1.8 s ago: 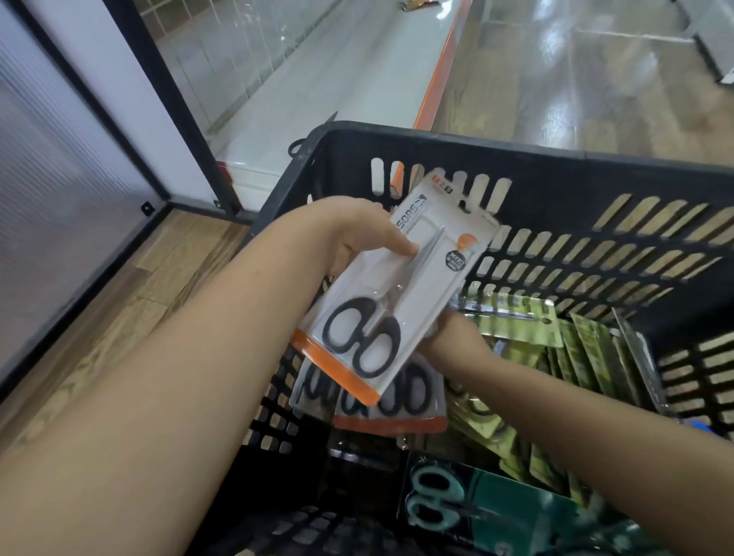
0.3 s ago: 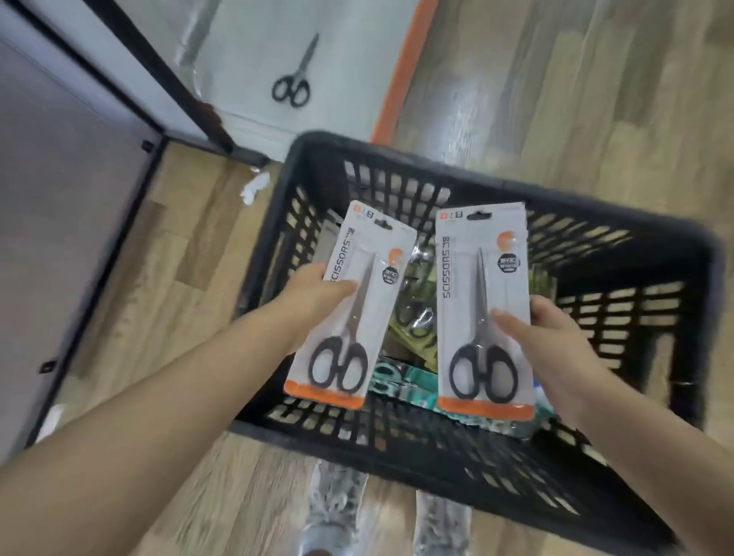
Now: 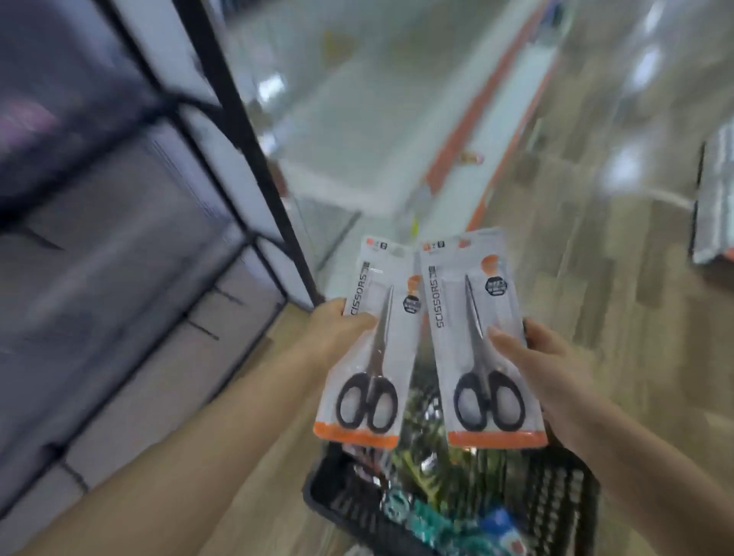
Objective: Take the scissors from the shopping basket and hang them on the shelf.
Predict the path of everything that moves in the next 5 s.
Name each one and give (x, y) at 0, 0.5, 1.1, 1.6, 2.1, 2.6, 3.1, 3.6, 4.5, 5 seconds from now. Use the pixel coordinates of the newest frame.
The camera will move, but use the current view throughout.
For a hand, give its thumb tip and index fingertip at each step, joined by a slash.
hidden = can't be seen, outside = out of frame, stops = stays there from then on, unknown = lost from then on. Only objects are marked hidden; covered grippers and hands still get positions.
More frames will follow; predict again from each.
white and orange scissors pack: (373, 342) hidden hidden hidden outside outside outside outside outside outside

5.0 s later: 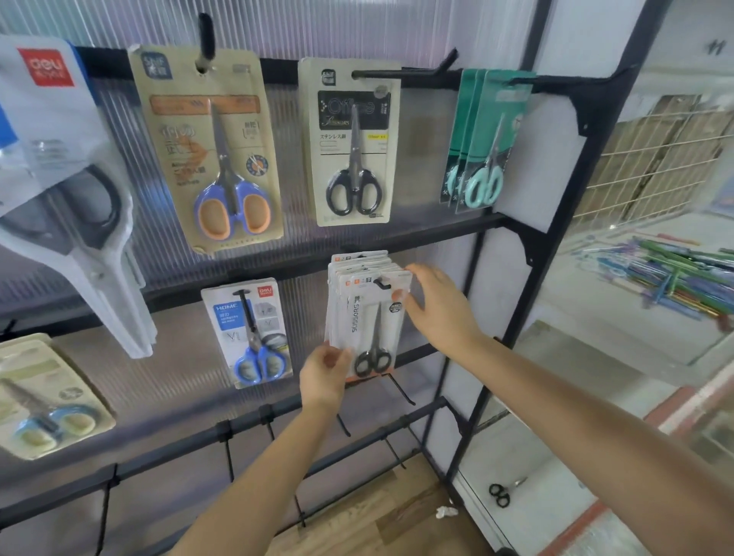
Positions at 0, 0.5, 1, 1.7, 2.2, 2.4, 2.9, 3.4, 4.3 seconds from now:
left hand: (349, 349)/(344, 357) (529, 405)/(505, 395) outside outside outside outside outside outside outside
right hand: (403, 290)/(406, 266) (611, 407)/(609, 371) outside outside outside outside outside outside outside

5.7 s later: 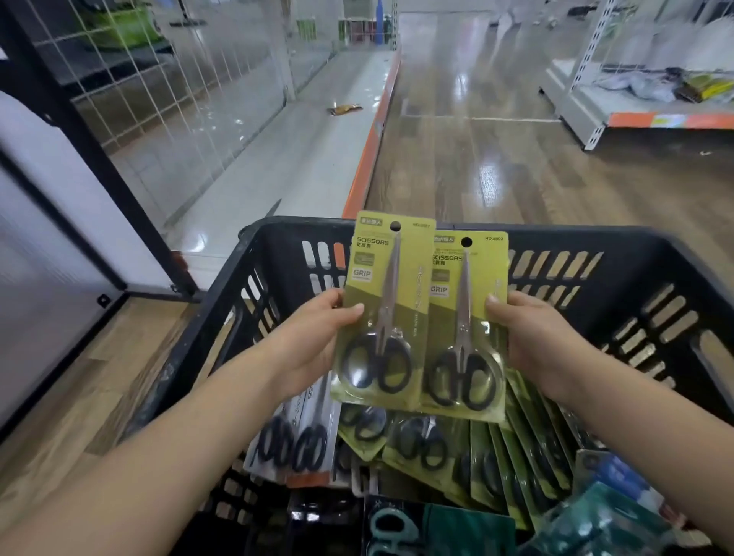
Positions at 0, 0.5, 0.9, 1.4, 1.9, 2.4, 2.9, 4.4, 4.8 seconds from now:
green scissors pack: (384, 312) (375, 331) (352, 386) (301, 74) hidden hidden hidden hidden hidden
green scissors pack: (464, 327) (468, 341) (481, 386) (502, 25) hidden hidden hidden hidden hidden
left hand: (366, 312)/(378, 305) (370, 309)/(374, 317) (352, 357)/(353, 364) outside unknown
right hand: (482, 300)/(466, 304) (475, 315)/(464, 318) (483, 354)/(478, 360) outside/(482, 8) unknown

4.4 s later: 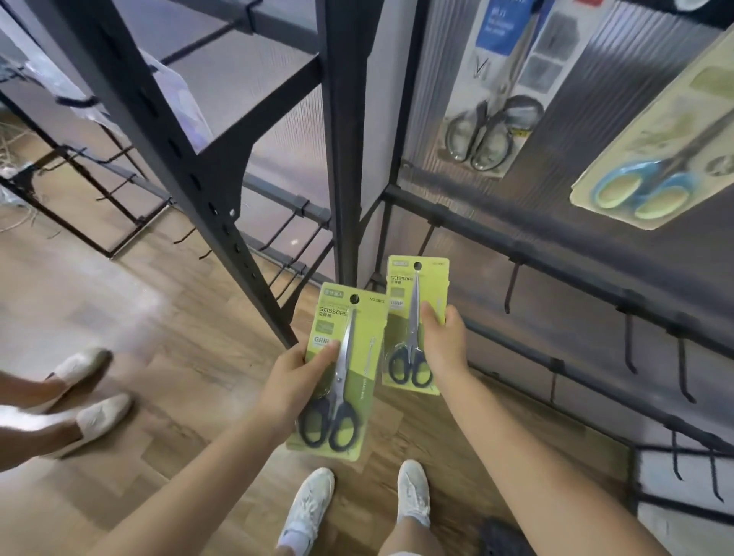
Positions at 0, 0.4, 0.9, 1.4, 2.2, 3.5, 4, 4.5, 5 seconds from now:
green scissors pack: (341, 371) (345, 358) (349, 346) (376, 351) (397, 325) (419, 257) (424, 251) stops
green scissors pack: (414, 324) (415, 308) (431, 267) (424, 229) (424, 229) (424, 229) hidden hidden hidden
left hand: (338, 340)/(344, 346) (342, 330)/(347, 337) (348, 317)/(355, 324) (373, 324)/(378, 329) (371, 334)/(369, 342) (398, 269)/(385, 265) (411, 256)/(404, 231) outside outside
right hand: (428, 301)/(426, 304) (427, 289)/(423, 297) (441, 257)/(439, 267) (439, 274)/(432, 271) (432, 272)/(434, 275) (440, 253)/(461, 225) (488, 257)/(524, 223) outside unknown

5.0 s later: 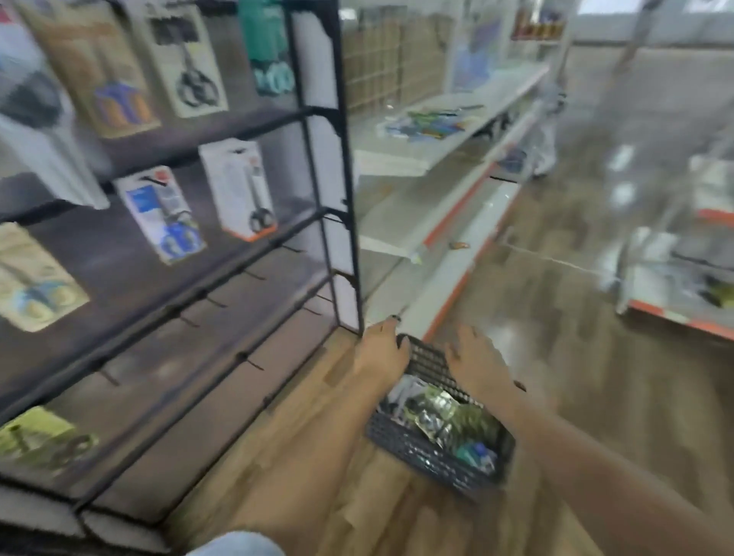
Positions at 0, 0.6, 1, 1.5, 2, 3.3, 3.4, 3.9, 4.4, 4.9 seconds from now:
green scissors pack: hidden hidden (426, 395) (426, 395) (426, 395) (413, 397) (412, 396) (407, 396) (409, 396) (416, 389)
left hand: (402, 338)/(392, 330) (443, 358)/(440, 354) (403, 358)/(402, 361) (420, 399)/(417, 393) (431, 407)/(428, 392) (419, 389)/(417, 389) (417, 388)/(415, 389) (413, 388)/(407, 385) (414, 389)/(412, 391) (419, 382)/(418, 382)
right hand: (448, 343)/(456, 331) (504, 384)/(510, 380) (472, 393)/(477, 393) (441, 408)/(453, 399) (432, 414)/(452, 400) (426, 411)/(448, 403) (426, 412)/(448, 402) (414, 413)/(439, 396) (439, 412)/(444, 415) (455, 396)/(453, 398)

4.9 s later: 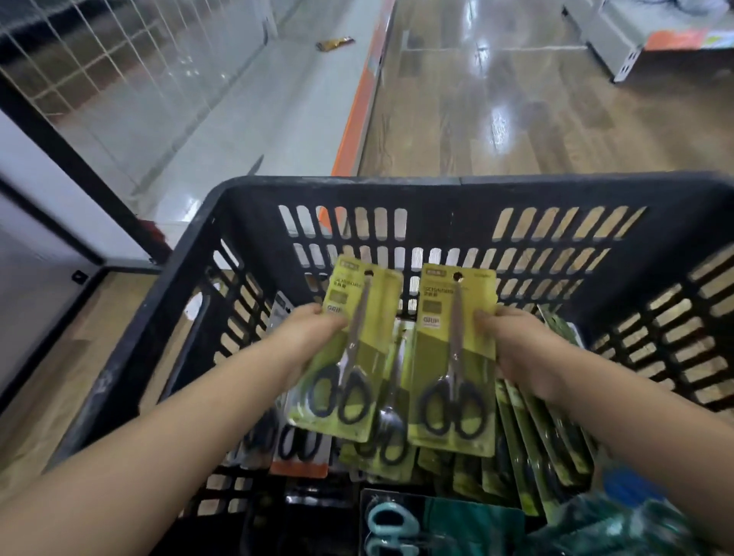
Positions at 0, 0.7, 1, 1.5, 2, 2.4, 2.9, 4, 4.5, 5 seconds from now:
green scissors pack: (349, 347) (320, 338) hidden hidden hidden hidden hidden hidden hidden hidden
left hand: (348, 320)/(346, 321) (330, 317)/(334, 321) unknown
right hand: (474, 314)/(462, 321) (459, 291)/(459, 304) unknown

